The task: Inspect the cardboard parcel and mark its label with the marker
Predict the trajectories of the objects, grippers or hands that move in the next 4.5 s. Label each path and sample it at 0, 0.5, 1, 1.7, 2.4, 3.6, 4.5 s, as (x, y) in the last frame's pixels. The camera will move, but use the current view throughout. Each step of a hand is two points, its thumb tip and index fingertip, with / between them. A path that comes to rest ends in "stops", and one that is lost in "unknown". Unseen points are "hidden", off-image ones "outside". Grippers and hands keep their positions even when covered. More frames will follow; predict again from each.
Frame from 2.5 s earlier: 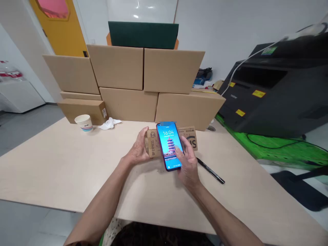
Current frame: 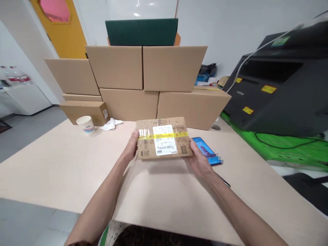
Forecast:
cardboard parcel with yellow tape and white label: (163, 139) (165, 131) (172, 143) (169, 142) (171, 137) (169, 135) (165, 132)
left hand: (138, 128)/(146, 128) (134, 127)/(147, 128) (142, 132)/(144, 128) (148, 134)/(153, 135) (147, 135)/(149, 128) (146, 134)/(145, 132) (140, 132)/(139, 127)
right hand: (190, 140)/(182, 137) (207, 140)/(193, 135) (206, 140)/(199, 134) (193, 142)/(188, 139) (209, 142)/(200, 137) (197, 142)/(191, 140) (191, 149)/(184, 142)

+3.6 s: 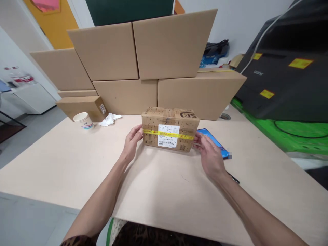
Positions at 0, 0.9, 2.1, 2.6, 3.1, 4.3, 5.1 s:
cardboard parcel with yellow tape and white label: (169, 129) (163, 126) (178, 127) (162, 138) (162, 136) (166, 146) (173, 140)
left hand: (143, 129)/(144, 127) (136, 128)/(136, 122) (142, 127)/(149, 131) (128, 125)/(129, 121) (123, 122)/(121, 120) (140, 128)/(139, 129) (144, 130)/(150, 125)
right hand: (200, 135)/(195, 133) (193, 143)/(186, 135) (250, 159)/(208, 156) unknown

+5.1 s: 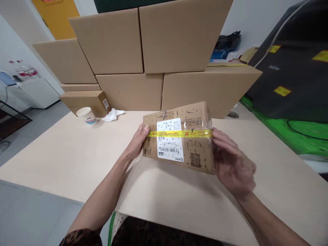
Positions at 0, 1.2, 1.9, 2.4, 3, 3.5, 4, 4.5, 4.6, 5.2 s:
cardboard parcel with yellow tape and white label: (178, 137) (179, 131) (173, 140) (185, 138) (184, 137) (182, 138) (184, 146) (179, 152) (178, 151) (179, 131)
left hand: (148, 126)/(154, 121) (146, 133)/(147, 115) (149, 131)/(147, 112) (148, 124)/(153, 120) (137, 122)/(145, 116) (147, 129)/(144, 113) (150, 124)/(157, 127) (148, 131)/(145, 119) (148, 132)/(143, 118) (149, 130)/(160, 120)
right hand: (228, 153)/(212, 142) (222, 133)/(208, 129) (207, 134)/(200, 132) (243, 132)/(224, 134) (225, 135)/(217, 129) (215, 135)/(207, 133) (243, 144)/(224, 134) (209, 143)/(193, 131) (206, 152)/(194, 131) (188, 161)/(211, 126)

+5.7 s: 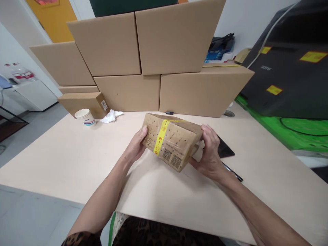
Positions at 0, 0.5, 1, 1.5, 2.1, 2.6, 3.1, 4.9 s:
cardboard parcel with yellow tape and white label: (172, 140) (168, 137) (177, 131) (187, 134) (188, 142) (173, 131) (190, 140) (183, 132)
left hand: (144, 126)/(156, 124) (144, 121)/(152, 129) (151, 132)/(152, 125) (153, 136)/(160, 126) (154, 136)/(162, 123) (153, 129)/(157, 126) (169, 155)/(170, 134) (144, 126)/(155, 121)
right hand: (187, 153)/(204, 133) (186, 153)/(186, 135) (203, 134)/(199, 128) (198, 149)/(212, 123) (205, 145)/(209, 124) (207, 135)/(194, 128) (230, 128)/(211, 127) (215, 126)/(198, 128)

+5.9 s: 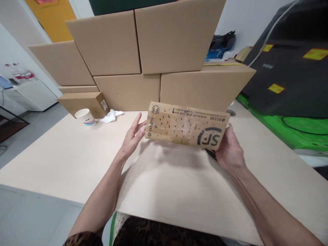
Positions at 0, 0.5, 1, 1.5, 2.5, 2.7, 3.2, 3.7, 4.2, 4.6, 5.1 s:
cardboard parcel with yellow tape and white label: (186, 127) (177, 130) (179, 130) (178, 125) (178, 130) (173, 131) stops
black marker: hidden hidden hidden hidden hidden (239, 175) (239, 175) (219, 160) (238, 159) (265, 147) (222, 130)
left hand: (143, 126)/(142, 113) (145, 129)/(148, 115) unknown
right hand: (227, 125)/(210, 126) (213, 128)/(199, 127) (217, 128)/(203, 124) (203, 143)/(209, 121) (207, 132)/(204, 127) (200, 136)/(198, 129) (207, 130)/(206, 125) (222, 161)/(220, 161) (243, 160)/(231, 155) (245, 139)/(258, 141) (212, 124)/(207, 124)

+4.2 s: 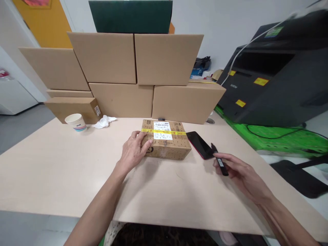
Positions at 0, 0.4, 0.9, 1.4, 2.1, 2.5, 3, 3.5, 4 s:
black marker: (219, 159) (236, 147) (206, 134) (197, 132) (188, 131) (220, 171) (185, 182) stops
left hand: (151, 139)/(148, 135) (151, 139)/(148, 135) (151, 140)/(148, 135) (150, 140)/(148, 135) (150, 140)/(148, 135) (151, 140)/(148, 135) (155, 146)/(149, 134) (155, 144)/(149, 134) (153, 140)/(147, 128)
right hand: (223, 160)/(214, 157) (223, 142)/(232, 144) (199, 129)/(194, 130) (181, 130)/(184, 137) (174, 130)/(178, 136) (196, 158)/(196, 161) (193, 171)/(181, 170) (194, 148)/(205, 139) (202, 142)/(208, 144)

